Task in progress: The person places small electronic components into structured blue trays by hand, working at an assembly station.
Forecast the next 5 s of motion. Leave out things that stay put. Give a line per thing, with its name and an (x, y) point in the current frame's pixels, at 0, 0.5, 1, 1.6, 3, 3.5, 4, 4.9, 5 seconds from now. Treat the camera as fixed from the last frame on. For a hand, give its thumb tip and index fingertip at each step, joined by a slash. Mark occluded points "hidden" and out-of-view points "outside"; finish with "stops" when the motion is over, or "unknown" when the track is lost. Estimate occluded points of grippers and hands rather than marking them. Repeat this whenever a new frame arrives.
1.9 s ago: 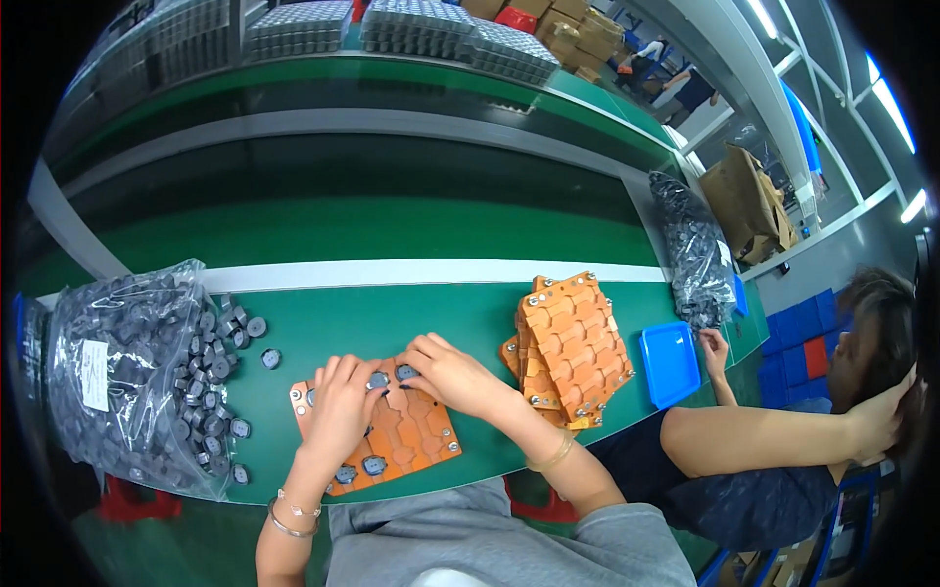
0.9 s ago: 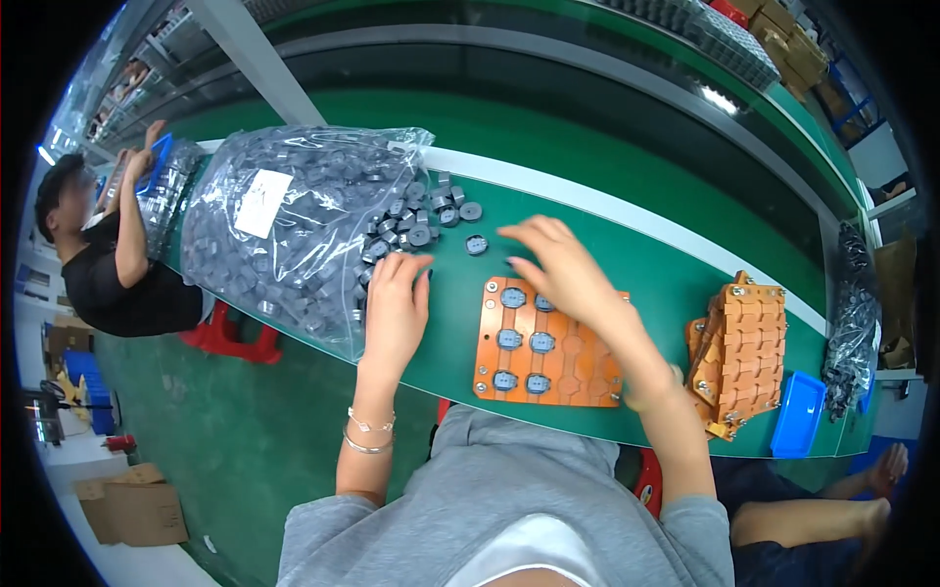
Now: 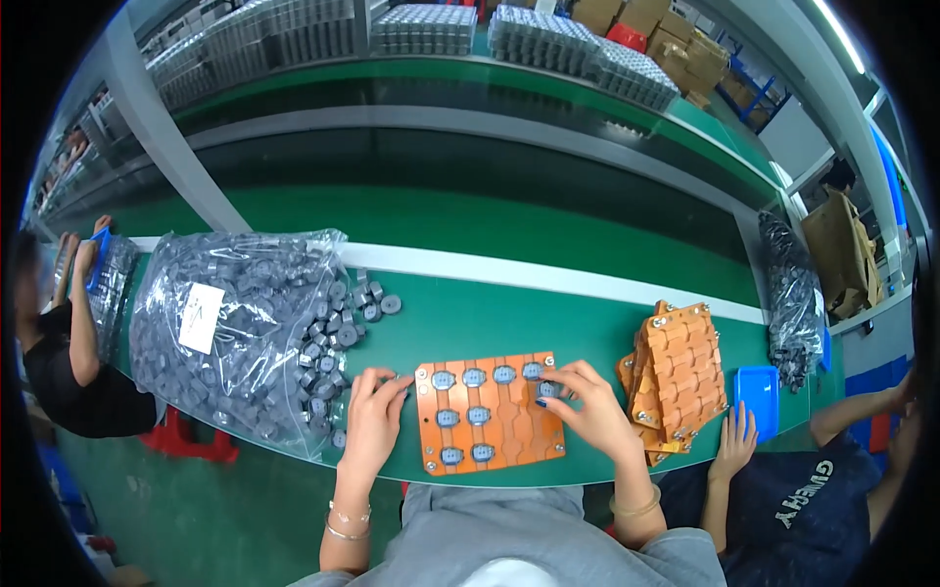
small gray round component: (548, 390) (537, 404) stops
small gray round component: hidden (394, 385) (384, 385) (514, 410) stops
left hand: (397, 397)/(403, 377) (394, 396)/(383, 378) (385, 400)/(377, 375) (507, 424)/(510, 402) (501, 420)/(501, 389) (384, 342)/(376, 311) (394, 355)/(392, 341) (380, 348)/(369, 324) (378, 349)/(364, 324)
right hand: (546, 404)/(543, 374) (532, 416)/(529, 393) (532, 428)/(528, 401) (540, 417)/(536, 395) (540, 420)/(537, 398) (561, 405)/(556, 387) (553, 393)/(548, 380) (559, 393)/(552, 382) (561, 392)/(554, 382)

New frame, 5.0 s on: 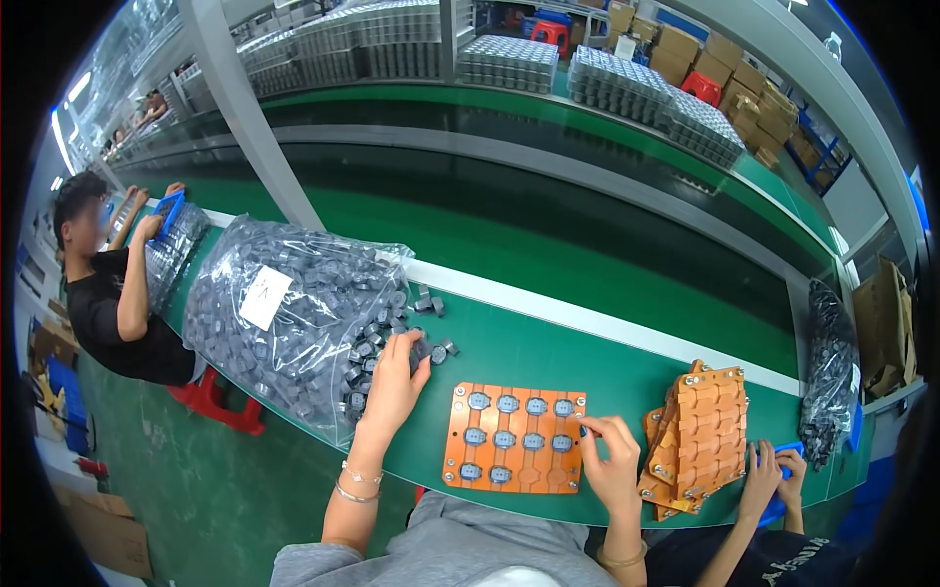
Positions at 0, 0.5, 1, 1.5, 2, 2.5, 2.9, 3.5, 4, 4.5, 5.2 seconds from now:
orange slotted tray: (515, 440) (515, 440) (515, 440) (515, 440) (515, 440) (515, 440) (515, 440) (515, 440) (515, 440) (521, 437) (583, 318)
small gray round component: (420, 348) (531, 410) (567, 414) (556, 474) stops
small gray round component: (413, 360) (509, 422) (528, 423) (509, 436) (511, 459) (529, 473) (527, 476) (527, 476) (526, 474) (534, 474) (534, 474)
left hand: (425, 362)/(416, 336) (523, 427)/(537, 389) (536, 441)/(549, 402) (511, 441)/(532, 430) (504, 464)/(508, 452) (526, 480)/(531, 458) (520, 491)/(535, 465) (518, 489)/(531, 466) (518, 489)/(534, 470) (511, 492)/(520, 440) (565, 364)/(583, 314)
right hand: (586, 432)/(581, 420) (539, 420)/(542, 386) (575, 430)/(575, 424) (554, 485)/(560, 465) (558, 490)/(558, 470) (556, 495)/(562, 457) (558, 493)/(565, 458) (566, 486)/(571, 458) (568, 480)/(568, 455) (573, 475)/(567, 464) (550, 491)/(546, 481)

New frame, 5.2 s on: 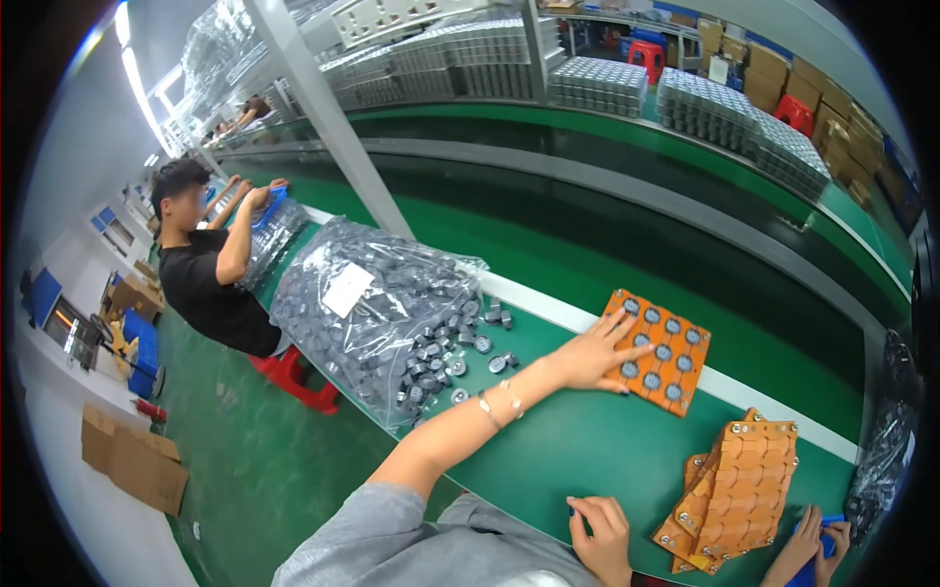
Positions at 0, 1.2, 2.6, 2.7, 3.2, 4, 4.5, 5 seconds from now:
orange slotted tray: (652, 351) (630, 260) stops
orange slotted tray: (750, 487) (741, 480) (561, 470) stops
small gray round component: hidden hidden (525, 406) (532, 416) (532, 433) (537, 428) stops
small gray round component: hidden hidden (544, 406) (562, 421) (564, 442) (565, 435) stops
left hand: (624, 394)/(650, 346) (689, 441)/(710, 417) (534, 420)/(546, 391) (538, 436)/(552, 401) (531, 449)/(542, 418) (534, 443)/(543, 424) (523, 355)/(519, 323) (521, 353)/(524, 337)
right hand: (575, 515)/(572, 504) (777, 519)/(773, 526) (554, 418)/(553, 388) (557, 440)/(565, 412) (564, 461)/(575, 433) (572, 449)/(572, 426) (577, 452)/(582, 415) (587, 451)/(592, 413)

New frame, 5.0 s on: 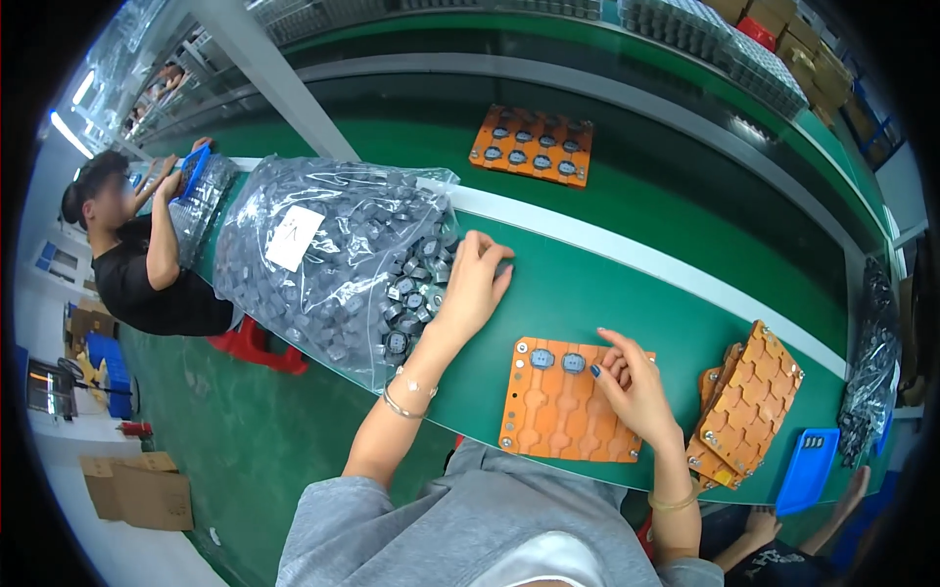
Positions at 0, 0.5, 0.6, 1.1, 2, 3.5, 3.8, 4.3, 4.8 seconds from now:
small gray round component: hidden (546, 299) (548, 299) (628, 370) (613, 394) (567, 400) stops
small gray round component: hidden (532, 311) (532, 312) (520, 327) (500, 354) (531, 396) stops
small gray round component: hidden hidden hidden (528, 323) (524, 323) (524, 323) (534, 320) (588, 413) (559, 441)
small gray round component: hidden hidden hidden (444, 334) (444, 334) (444, 334) (454, 335) (515, 414) (530, 438)
left hand: (503, 271)/(504, 252) (540, 324)/(542, 285) (539, 325)/(539, 292) (523, 325)/(528, 313) (483, 358)/(502, 334) (522, 410)/(535, 389) (467, 357)/(466, 325) (520, 429)/(515, 406) (523, 456)/(526, 448)
right hand: (597, 374)/(598, 332) (547, 303)/(546, 284) (548, 304)/(549, 289) (618, 377)/(632, 369) (609, 412)/(615, 389) (553, 384)/(561, 351) (533, 323)/(533, 305) (590, 424)/(595, 407) (562, 443)/(561, 432)

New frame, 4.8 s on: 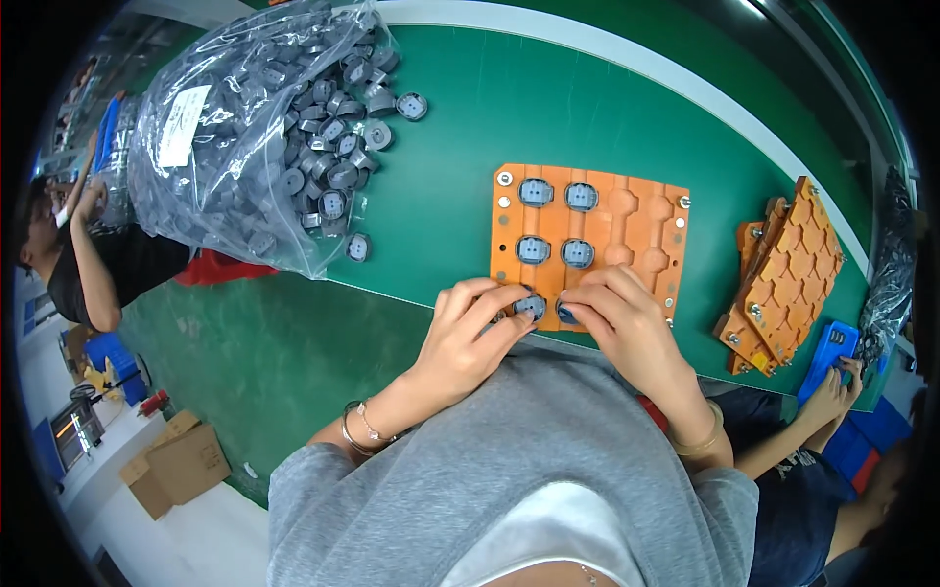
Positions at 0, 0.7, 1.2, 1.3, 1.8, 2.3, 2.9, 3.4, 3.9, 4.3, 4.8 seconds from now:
small gray round component: (358, 248) (358, 248) (358, 248) (358, 248) (358, 248) (381, 217) (487, 244) (688, 214) (655, 208) stops
small gray round component: hidden hidden hidden hidden hidden hidden hidden hidden (578, 173) (619, 201) (616, 204)
left hand: (522, 330)/(525, 321) (518, 328)/(540, 286) (521, 331)/(540, 298) (521, 331)/(538, 297) (471, 295)/(470, 241) (398, 235)/(402, 209) (479, 264)/(482, 220) (378, 149)/(371, 126) (552, 170)/(564, 148) (607, 205)/(622, 179) (607, 218)/(623, 190)
right hand: (571, 311)/(569, 296) (568, 331)/(574, 291) (587, 322)/(589, 292) (591, 319)/(593, 290) (625, 301)/(625, 279) (624, 280)/(622, 262) (548, 265)/(538, 221) (679, 224)/(685, 210) (663, 204)/(661, 192) (655, 210)/(649, 192) (656, 223)/(658, 192)

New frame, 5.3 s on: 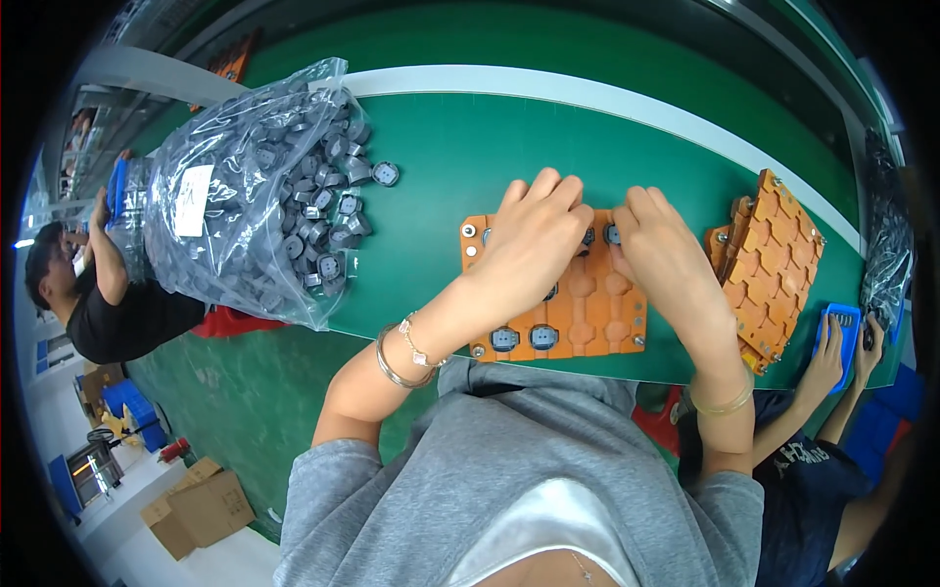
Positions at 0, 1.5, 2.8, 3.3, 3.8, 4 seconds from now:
small gray round component: hidden (653, 261) (639, 247) (627, 279) (633, 282) (629, 287)
small gray round component: hidden hidden (429, 204) (596, 283) (591, 282) (599, 285)
left hand: (570, 243)/(579, 224) (399, 190)/(391, 167) (439, 215)/(423, 193) (597, 299)/(600, 270) stops
right hand: (622, 247)/(624, 228) (647, 267)/(653, 248) (626, 257)/(628, 241) (621, 283)/(623, 267) (628, 279)/(626, 264) (624, 291)/(625, 276)

